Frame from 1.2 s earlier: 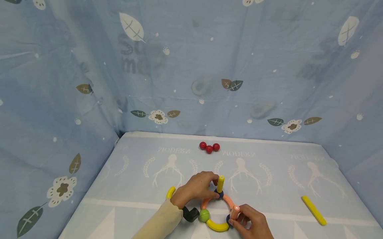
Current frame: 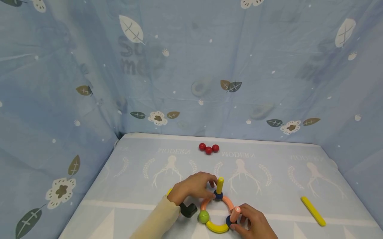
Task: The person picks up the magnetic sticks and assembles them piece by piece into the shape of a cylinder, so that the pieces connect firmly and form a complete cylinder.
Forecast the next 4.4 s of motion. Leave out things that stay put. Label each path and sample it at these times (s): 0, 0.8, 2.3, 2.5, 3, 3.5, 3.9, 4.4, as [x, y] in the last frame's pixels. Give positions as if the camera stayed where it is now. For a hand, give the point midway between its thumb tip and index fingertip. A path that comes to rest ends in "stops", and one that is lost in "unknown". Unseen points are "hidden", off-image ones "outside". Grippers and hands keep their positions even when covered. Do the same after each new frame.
red magnetic ball: [202, 147] [203, 147] [224, 175] stops
red magnetic ball: [215, 148] [215, 148] [215, 148] [215, 148] [222, 155] [235, 171] [246, 180] [246, 190]
left hand: [214, 192] [201, 147] [226, 177] [227, 177] [227, 178] [222, 180] [218, 190] [218, 194]
right hand: [229, 220] [245, 206] [218, 154] [215, 147] [219, 157] [230, 172] [240, 180] [240, 190]

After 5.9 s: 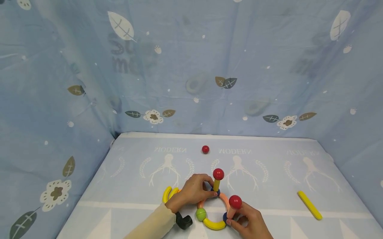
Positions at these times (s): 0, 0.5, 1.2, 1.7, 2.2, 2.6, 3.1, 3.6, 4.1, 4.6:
orange curved magnetic stick: [179, 203] [179, 203] [179, 203] [181, 198] [196, 164] [225, 152] [241, 167] [240, 175] [237, 178] [236, 179]
left hand: [215, 192] [215, 193] [179, 189] [178, 200] [195, 167] [222, 156] [239, 170] [239, 178] [237, 183] [237, 185]

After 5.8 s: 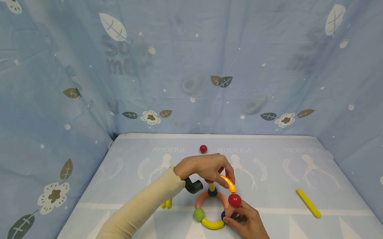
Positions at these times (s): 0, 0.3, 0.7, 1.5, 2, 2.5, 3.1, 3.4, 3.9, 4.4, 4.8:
yellow straight magnetic stick: [309, 203] [309, 203] [309, 203] [309, 203] [309, 203] [309, 203] [299, 207] [287, 204] [260, 217] [211, 233] [194, 212]
left hand: [229, 188] [230, 187] [230, 187] [210, 185] [214, 188] stops
right hand: [224, 218] [223, 217] [224, 215] [225, 212] [224, 216] [251, 203] [298, 208] [286, 206] [255, 215] [210, 231] [190, 214]

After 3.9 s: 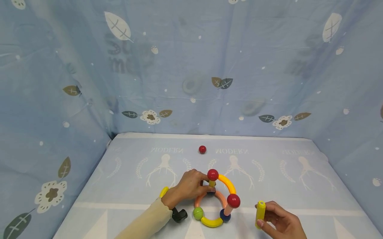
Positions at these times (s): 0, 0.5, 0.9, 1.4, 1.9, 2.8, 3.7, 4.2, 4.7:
yellow straight magnetic stick: [260, 215] [213, 231] [195, 211] [197, 207] stops
left hand: [213, 189] [212, 189] [212, 188] [213, 189] [212, 189] [213, 188] [212, 188] [211, 189] [204, 161]
right hand: [254, 214] [211, 230] [191, 213] [194, 208] [194, 208] [229, 211] [220, 216] stops

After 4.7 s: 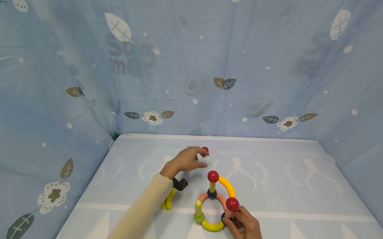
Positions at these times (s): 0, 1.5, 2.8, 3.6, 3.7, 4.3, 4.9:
red magnetic ball: [205, 150] [197, 157] [198, 200] [198, 204] stops
left hand: [206, 162] [199, 157] [201, 205] [203, 210] [203, 210] [178, 193] [173, 194]

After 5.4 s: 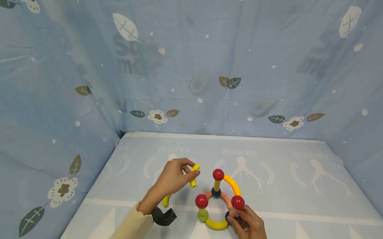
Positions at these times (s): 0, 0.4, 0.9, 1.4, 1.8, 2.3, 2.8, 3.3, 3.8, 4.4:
yellow curved magnetic stick: [193, 174] [199, 180] [201, 180] stops
yellow curved magnetic stick: [166, 200] [166, 200] [166, 200] [166, 200] [166, 200] [166, 200] [163, 207] [189, 220] [233, 232] [229, 215]
left hand: [195, 172] [203, 178] [205, 178] [208, 178] [202, 175] [164, 189] [161, 204] [183, 213] [234, 227] [229, 212]

